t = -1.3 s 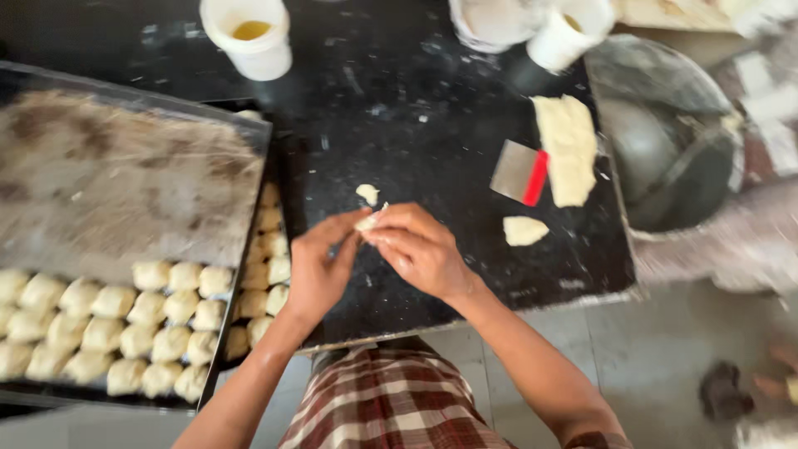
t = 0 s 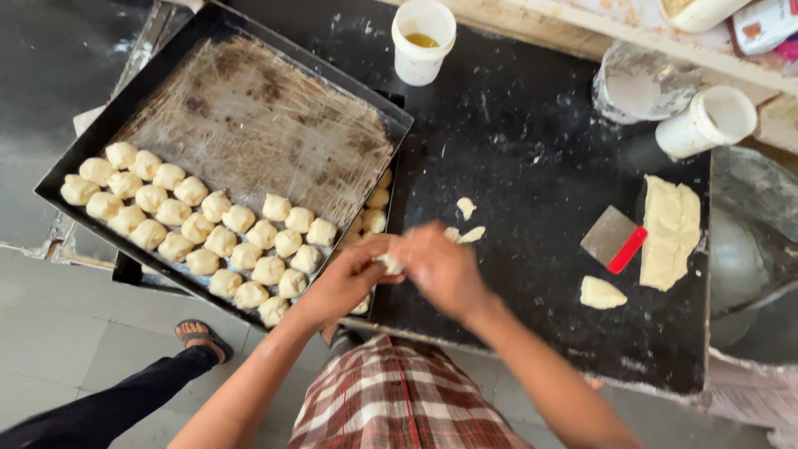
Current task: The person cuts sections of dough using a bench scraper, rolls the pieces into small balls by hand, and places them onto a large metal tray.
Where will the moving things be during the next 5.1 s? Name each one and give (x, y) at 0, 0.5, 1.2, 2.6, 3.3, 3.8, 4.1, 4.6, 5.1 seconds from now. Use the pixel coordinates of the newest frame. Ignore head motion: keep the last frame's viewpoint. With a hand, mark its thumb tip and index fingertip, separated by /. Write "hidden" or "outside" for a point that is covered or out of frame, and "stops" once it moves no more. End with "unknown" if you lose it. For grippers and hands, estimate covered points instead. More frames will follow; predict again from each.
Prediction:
small dough ball: (390, 263) (224, 223) (255, 200) stops
small piece of dough: (601, 294) (601, 294) (601, 294) (502, 278) (430, 238) (383, 252) (282, 234) (234, 193) (221, 197)
left hand: (385, 268)/(402, 237) (167, 225)/(129, 176) (275, 209)/(267, 165) (420, 212)/(415, 194) (430, 235)/(427, 216) (378, 254)/(394, 230) (284, 248)/(296, 206) (224, 207)/(224, 178) (175, 274)/(187, 285)
right hand: (394, 267)/(393, 248) (245, 239)/(227, 207) (526, 296)/(537, 286) (480, 277)/(482, 262) (441, 284)/(442, 269) (385, 269)/(385, 251) (276, 267)/(280, 209) (291, 208)/(287, 186) (462, 241)/(481, 219)

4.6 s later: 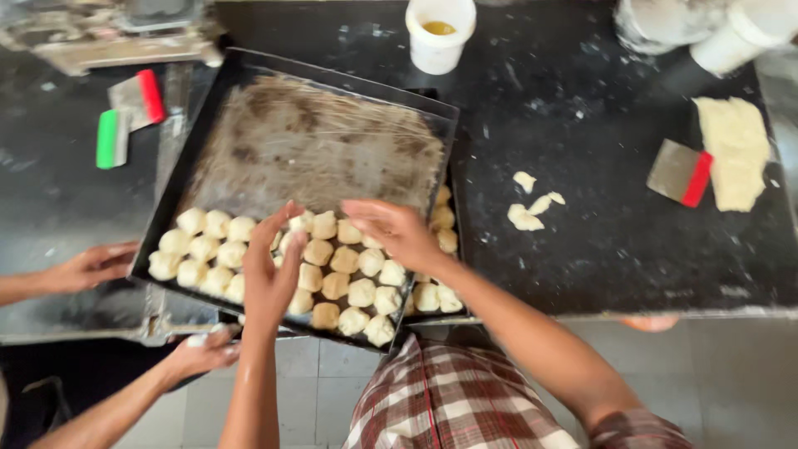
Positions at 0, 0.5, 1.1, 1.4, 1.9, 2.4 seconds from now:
small piece of dough: (301, 223) (273, 229) hidden hidden hidden hidden
bunch of dough scraps: (531, 210) (520, 207) (515, 189) (524, 194) (514, 207) (530, 228)
left hand: (301, 239)/(292, 213) (254, 310)/(265, 318) (527, 199)/(515, 154) (501, 200)/(500, 187) (500, 214)/(505, 195) (534, 237)/(541, 213)
right hand: (359, 225)/(348, 205) (519, 216)/(533, 190) (512, 197)/(498, 186) (534, 205)/(514, 179) (528, 231)/(517, 214) (529, 233)/(521, 216)

